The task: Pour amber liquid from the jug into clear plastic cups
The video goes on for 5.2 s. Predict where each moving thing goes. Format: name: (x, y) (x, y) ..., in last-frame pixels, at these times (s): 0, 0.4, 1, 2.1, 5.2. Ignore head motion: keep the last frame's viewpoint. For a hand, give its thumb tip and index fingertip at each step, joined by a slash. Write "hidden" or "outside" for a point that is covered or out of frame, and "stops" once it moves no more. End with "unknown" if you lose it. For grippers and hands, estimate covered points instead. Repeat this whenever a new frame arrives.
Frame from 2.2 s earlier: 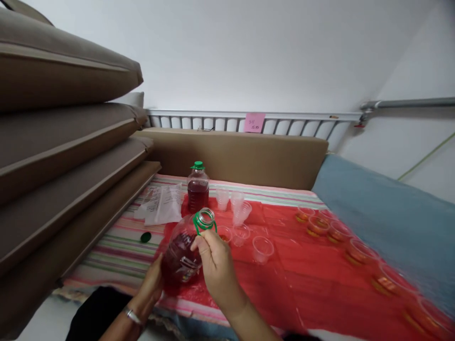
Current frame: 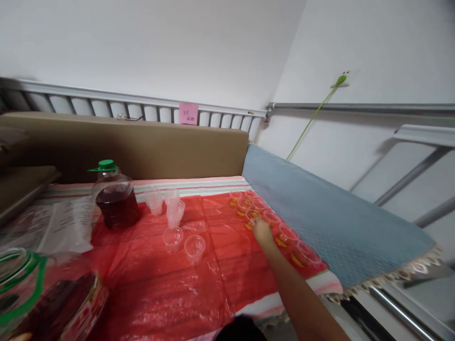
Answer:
open plastic jug with green handle: hidden (31, 318) outside (96, 284) (91, 285)
right hand: (253, 221)/(253, 224) (229, 229)/(228, 224) outside (147, 262)/(146, 275) (156, 249)/(151, 262)

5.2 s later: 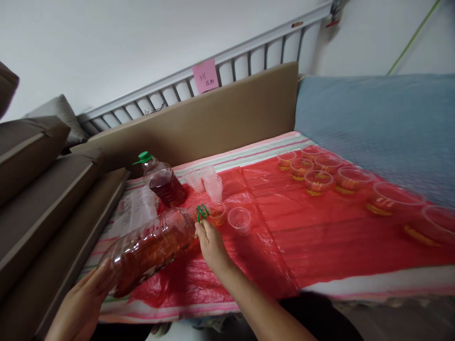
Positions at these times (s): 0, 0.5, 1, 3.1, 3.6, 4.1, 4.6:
open plastic jug with green handle: (153, 250) (153, 251) (154, 251) hidden hidden hidden (123, 270)
clear plastic cup: (216, 214) (216, 214) (216, 214) (253, 248) (341, 203) stops
right hand: (198, 223)/(197, 234) (198, 222)/(197, 234) (195, 218)/(194, 230) (259, 255)/(254, 258) (347, 207)/(340, 209) (320, 213)/(318, 202) (229, 232)/(230, 235)

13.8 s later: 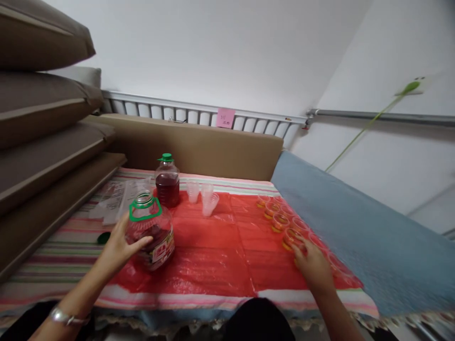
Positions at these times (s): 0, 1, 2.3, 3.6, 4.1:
clear plastic cup: (294, 245) (303, 257) stops
stack of clear plastic cups: (210, 204) (204, 205) (211, 221) (207, 221) (207, 221)
clear plastic cup: hidden hidden hidden (223, 205) (204, 255)
right hand: (293, 245)/(293, 238) (210, 204)/(209, 204) (219, 224)/(216, 223) (225, 207)/(228, 211) (206, 259)/(203, 254)

